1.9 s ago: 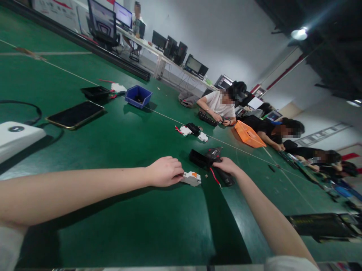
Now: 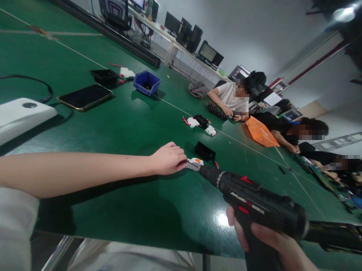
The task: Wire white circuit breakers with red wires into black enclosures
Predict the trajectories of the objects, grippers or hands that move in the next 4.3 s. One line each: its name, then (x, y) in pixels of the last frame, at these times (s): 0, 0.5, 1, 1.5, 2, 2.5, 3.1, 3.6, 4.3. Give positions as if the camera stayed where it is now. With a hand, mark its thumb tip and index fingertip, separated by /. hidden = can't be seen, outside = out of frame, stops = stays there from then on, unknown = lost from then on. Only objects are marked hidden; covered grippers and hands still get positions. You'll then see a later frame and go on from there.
black cordless drill: (260, 211) (263, 212) (263, 207) (261, 208) (266, 204) (246, 166) (235, 165) (239, 167) (246, 173)
short red wire with ring terminal: (217, 164) (217, 164) (217, 164) (217, 164) (217, 164) (217, 164) (217, 164) (217, 164) (252, 179)
right hand: (252, 223)/(231, 220) (254, 225)/(232, 208) (253, 218)/(235, 224) (248, 221)/(233, 221) (263, 218)/(239, 212) (236, 167)/(253, 153) (229, 170)/(240, 159) (237, 171)/(234, 164) (222, 176)/(224, 179)

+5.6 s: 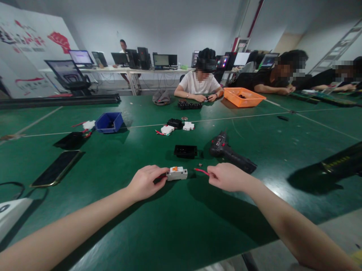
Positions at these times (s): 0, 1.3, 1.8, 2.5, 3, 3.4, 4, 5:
right hand: (210, 177)/(215, 180) (202, 177)/(209, 179) (201, 176)/(208, 178) (199, 175)/(206, 178) (199, 177)/(205, 177) (203, 174)/(204, 174) (202, 174)/(205, 176) (201, 173)/(202, 174)

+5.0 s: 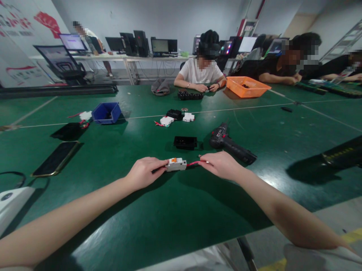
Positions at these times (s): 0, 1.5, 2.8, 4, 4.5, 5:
black cordless drill: (227, 142) (227, 142) (225, 140) (231, 130) (234, 158) (218, 182)
short red wire with ring terminal: (196, 163) (195, 166) (178, 165) (176, 160) (175, 160) (167, 161)
left hand: (165, 168)/(169, 162) (166, 174)/(177, 163) (166, 170)/(166, 161) (162, 164)/(160, 160) (160, 164)/(159, 161) (159, 164)/(156, 162)
right hand: (200, 163)/(201, 164) (202, 157)/(199, 158) (220, 146)/(226, 144) (224, 138)/(227, 132) (227, 162)/(211, 164) (201, 194)/(198, 202)

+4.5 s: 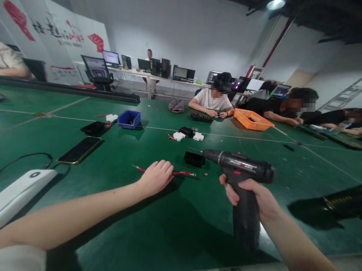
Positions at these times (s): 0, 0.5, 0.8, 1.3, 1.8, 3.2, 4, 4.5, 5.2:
black cordless drill: (243, 181) (228, 198) (220, 194) (220, 194) (220, 193) (221, 191) (231, 161) (228, 166) (244, 173)
short red wire with ring terminal: (185, 173) (178, 173) (177, 173) (177, 172) (177, 172) (178, 172) (186, 172) stops
left hand: (172, 174)/(171, 171) (170, 174)/(168, 172) (171, 174)/(168, 171) (171, 173)/(168, 172) (171, 174)/(168, 172) (171, 174)/(168, 171) (174, 176)/(177, 169) (172, 177)/(180, 171) (172, 177)/(179, 173)
right hand: (237, 182)/(222, 182) (216, 205)/(209, 214) (209, 199)/(205, 209) (209, 197)/(207, 209) (208, 196)/(208, 209) (212, 194)/(206, 200) (227, 167)/(235, 153) (222, 172)/(228, 160) (214, 176)/(210, 160)

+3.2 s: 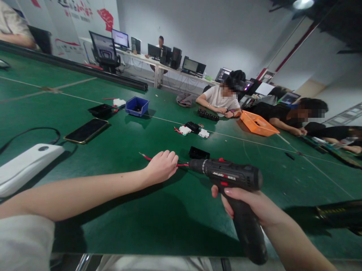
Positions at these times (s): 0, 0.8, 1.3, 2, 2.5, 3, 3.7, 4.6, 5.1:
black cordless drill: (235, 187) (238, 161) (235, 166) (254, 172) stops
short red wire with ring terminal: (183, 165) (192, 166) (192, 167) (192, 167) (192, 166) (191, 167) (189, 164) stops
left hand: (177, 166)/(174, 162) (180, 168)/(183, 162) (178, 168)/(185, 164) (177, 168)/(185, 166) (177, 167)/(186, 163) (177, 168)/(185, 165) (174, 166)/(182, 163) stops
right hand: (223, 189)/(213, 194) (231, 167)/(241, 154) (225, 170)/(232, 160) (218, 173)/(217, 157) (210, 171)/(211, 154) (211, 170)/(210, 154) (213, 168)/(213, 154) (216, 173)/(209, 169) (221, 167)/(216, 164)

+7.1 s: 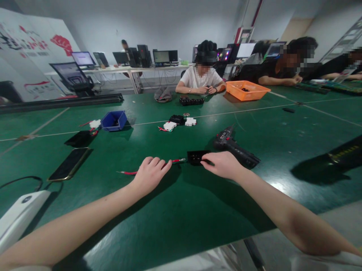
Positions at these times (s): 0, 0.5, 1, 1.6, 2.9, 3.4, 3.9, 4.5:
black plastic enclosure: (199, 157) (197, 161) (194, 161) stops
right hand: (203, 162)/(203, 161) (201, 167)/(202, 165) (198, 168)/(197, 165) (197, 169)/(194, 166) (211, 157)/(206, 148) (210, 158)/(205, 153) (207, 156)/(207, 156) (208, 157)/(205, 153)

